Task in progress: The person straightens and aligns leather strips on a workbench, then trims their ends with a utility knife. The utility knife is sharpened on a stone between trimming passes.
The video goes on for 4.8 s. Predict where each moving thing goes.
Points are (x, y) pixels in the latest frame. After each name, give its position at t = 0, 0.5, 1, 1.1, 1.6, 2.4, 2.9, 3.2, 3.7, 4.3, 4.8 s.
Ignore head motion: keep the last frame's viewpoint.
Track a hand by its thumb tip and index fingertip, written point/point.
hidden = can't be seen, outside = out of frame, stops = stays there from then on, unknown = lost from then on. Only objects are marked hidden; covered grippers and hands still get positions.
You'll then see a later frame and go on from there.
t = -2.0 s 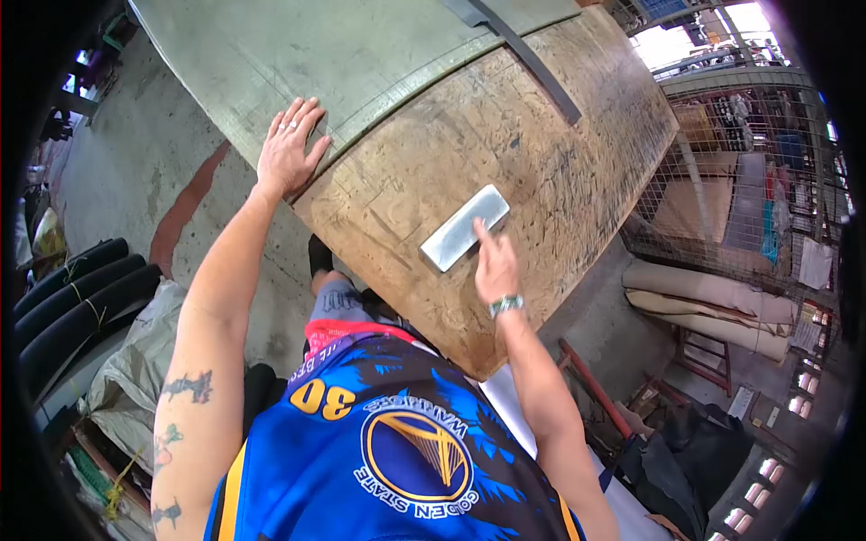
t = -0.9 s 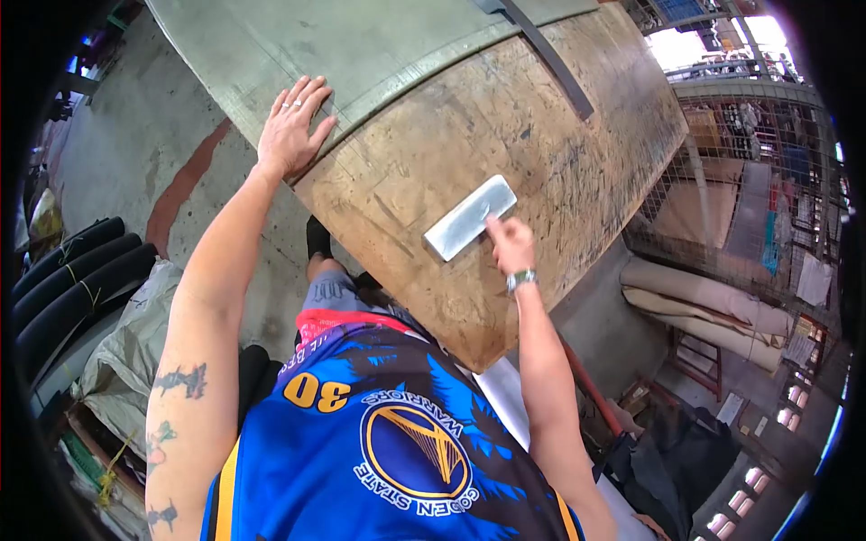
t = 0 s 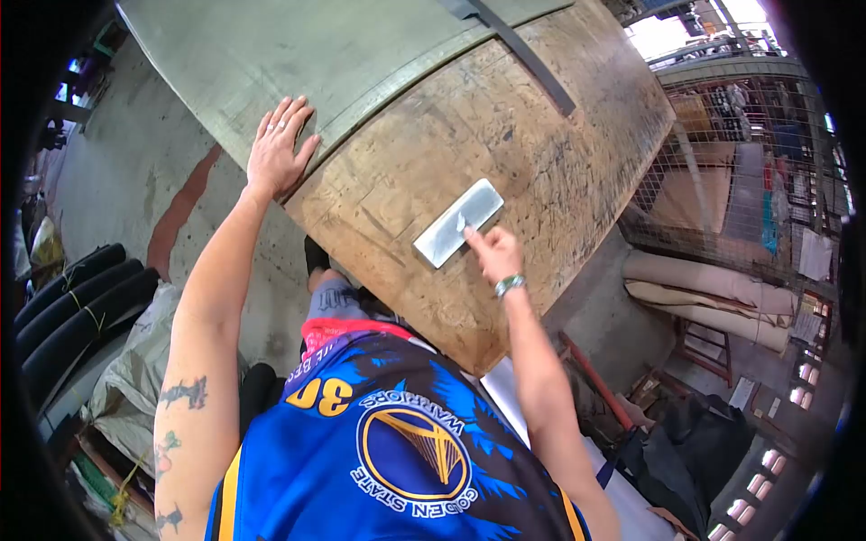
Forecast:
teal-handled utility knife: (468, 233) (481, 220) (455, 247) (480, 216) (462, 248) (491, 213) (487, 216) (488, 215) (467, 242) (455, 256) (450, 246)
left hand: (316, 137)/(309, 107) (315, 142)/(309, 113) (313, 135)/(307, 107) (314, 137)/(308, 107) (311, 130)/(305, 102) (315, 135)/(308, 107) (315, 136)/(307, 106) (315, 136)/(307, 107) (314, 136)/(307, 108) (315, 135)/(308, 108) (428, 287)/(411, 228)
right hand: (464, 235)/(484, 257) (477, 216)/(493, 246) (453, 237)/(473, 261) (475, 212)/(490, 242) (463, 227)/(477, 251) (492, 225)/(489, 198) (492, 232)/(488, 206) (492, 230)/(489, 202) (466, 239)/(476, 262) (452, 246)/(468, 268) (446, 242)/(459, 265)

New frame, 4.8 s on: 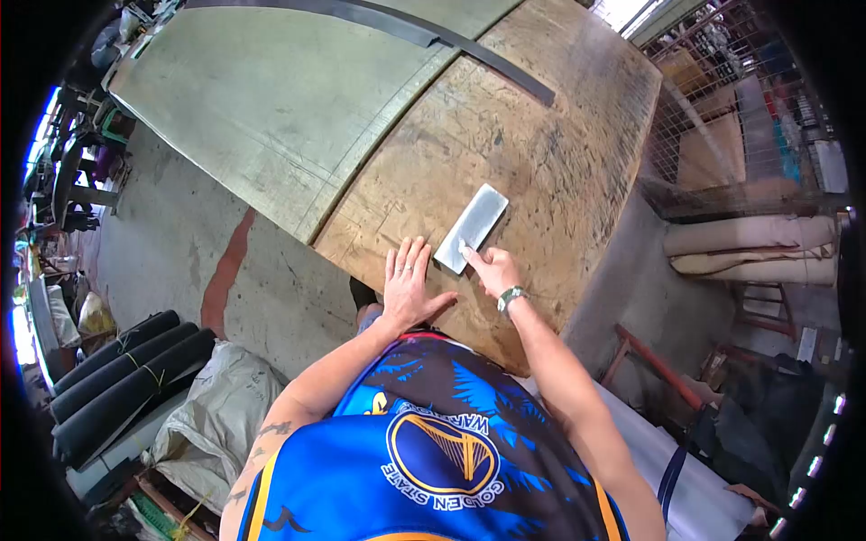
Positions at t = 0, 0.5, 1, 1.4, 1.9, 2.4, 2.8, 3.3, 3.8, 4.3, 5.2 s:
teal-handled utility knife: (468, 253) (488, 228) (485, 222) (499, 212) (515, 190) (466, 265) (476, 239) (478, 271) (485, 300) (483, 315) (472, 251)
right hand: (462, 249)/(481, 269) (497, 244)/(485, 221) (497, 235)/(484, 217) (499, 228)/(490, 209) (523, 201)/(513, 180) (461, 263)/(485, 270) (472, 239)/(485, 250) (485, 261)/(472, 296) (483, 281)/(454, 267) (484, 298)/(452, 287) (478, 267)/(466, 250)

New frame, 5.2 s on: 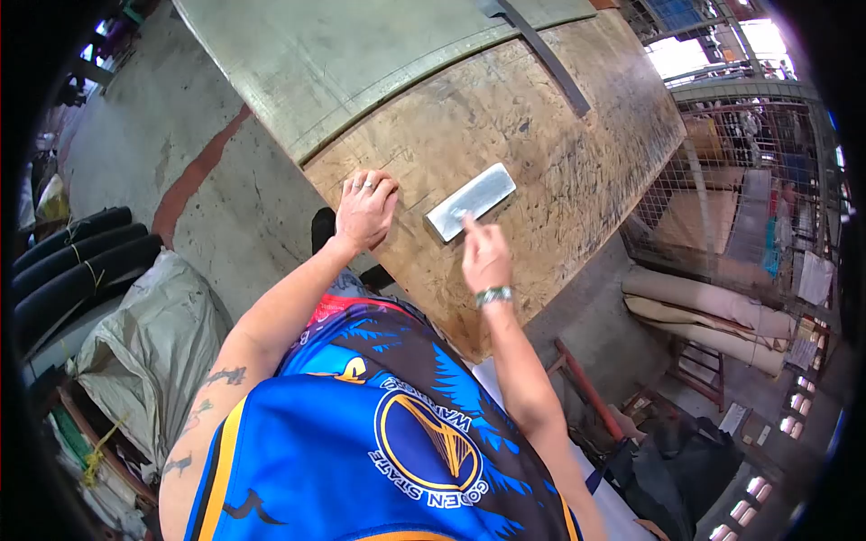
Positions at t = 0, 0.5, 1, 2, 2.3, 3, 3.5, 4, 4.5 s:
teal-handled utility knife: (468, 223) (469, 217) (470, 214) (455, 238) (460, 235) (493, 213) (546, 185) (527, 166) hidden
left hand: (393, 195)/(394, 186) (394, 199)/(394, 190) (394, 198)/(394, 189) (394, 196)/(394, 186) (395, 196)/(395, 187) (397, 194)/(397, 185) (392, 203)/(388, 192) (289, 267)/(286, 262) unknown
right hand: (469, 241)/(463, 220) (471, 232)/(469, 209) (471, 231)/(468, 208) (457, 232)/(464, 252) (457, 227)/(472, 251) (494, 226)/(493, 201) (543, 187)/(556, 171) (527, 163)/(536, 159) unknown

